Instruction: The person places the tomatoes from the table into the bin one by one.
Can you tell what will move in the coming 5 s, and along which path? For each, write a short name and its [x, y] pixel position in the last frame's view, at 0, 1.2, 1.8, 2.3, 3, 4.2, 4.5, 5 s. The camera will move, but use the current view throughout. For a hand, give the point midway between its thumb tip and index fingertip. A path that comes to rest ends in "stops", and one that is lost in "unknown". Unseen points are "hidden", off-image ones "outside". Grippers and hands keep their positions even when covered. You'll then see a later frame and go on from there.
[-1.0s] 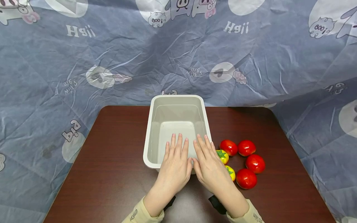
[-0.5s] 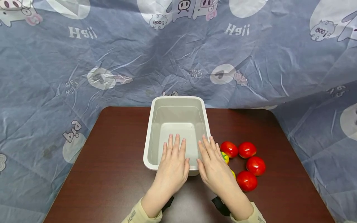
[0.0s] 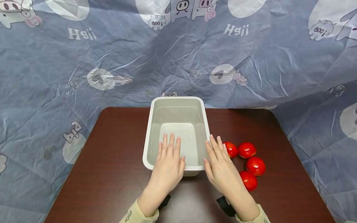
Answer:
left hand: [185, 148] [165, 144] [152, 146] [150, 149] stops
right hand: [210, 151] [227, 156] [231, 161] [231, 169] [225, 175] [223, 181] [223, 183] [224, 177]

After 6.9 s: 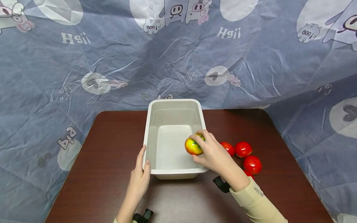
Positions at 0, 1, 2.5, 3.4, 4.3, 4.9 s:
red and yellow tomato: [195, 145] [171, 166] stops
red and yellow tomato: [218, 162] [218, 162] [216, 159] [215, 162] [215, 164] [217, 155]
right hand: [196, 147] [206, 142] [218, 156] [214, 163] [214, 164] [219, 155]

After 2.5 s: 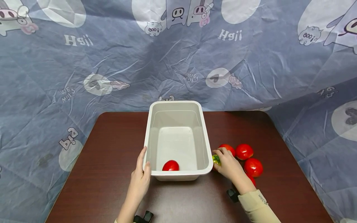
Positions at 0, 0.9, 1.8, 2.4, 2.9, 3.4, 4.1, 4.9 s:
red and yellow tomato: [216, 161] [216, 164] [215, 166] [218, 157] [221, 146] [219, 138] [207, 134] [193, 143]
right hand: [219, 158] [215, 165] [214, 166] [219, 157] [222, 146] [221, 137] [208, 133] [194, 144]

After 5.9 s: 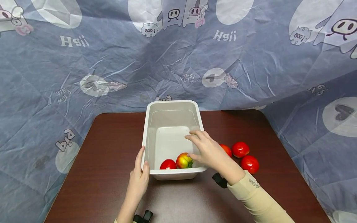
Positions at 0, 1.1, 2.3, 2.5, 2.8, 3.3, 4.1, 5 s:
right hand: [190, 146] [219, 136] [225, 146] [224, 147] [223, 148] [221, 151] [220, 156] [221, 149]

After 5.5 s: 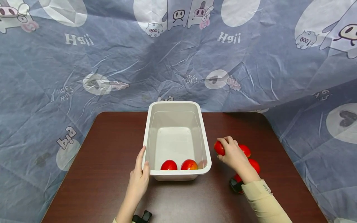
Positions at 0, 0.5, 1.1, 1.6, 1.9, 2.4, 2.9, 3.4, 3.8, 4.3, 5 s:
red and yellow tomato: [221, 147] [220, 142] [217, 136] [213, 134] [207, 135] [200, 138] [196, 139] [192, 140] [163, 148] stops
right hand: [222, 147] [222, 141] [220, 135] [215, 133] [210, 134] [204, 136] [199, 137] [195, 140] [194, 141] [197, 141] [210, 141]

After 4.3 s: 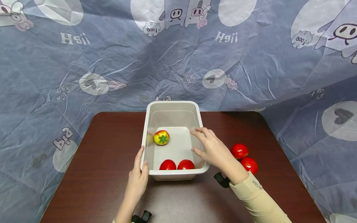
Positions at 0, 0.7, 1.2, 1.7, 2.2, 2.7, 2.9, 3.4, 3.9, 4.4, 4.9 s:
right hand: [196, 140] [209, 140] [214, 141] [219, 148] [224, 154] [227, 159] [230, 163] [233, 169] [235, 174] [239, 181] [240, 182]

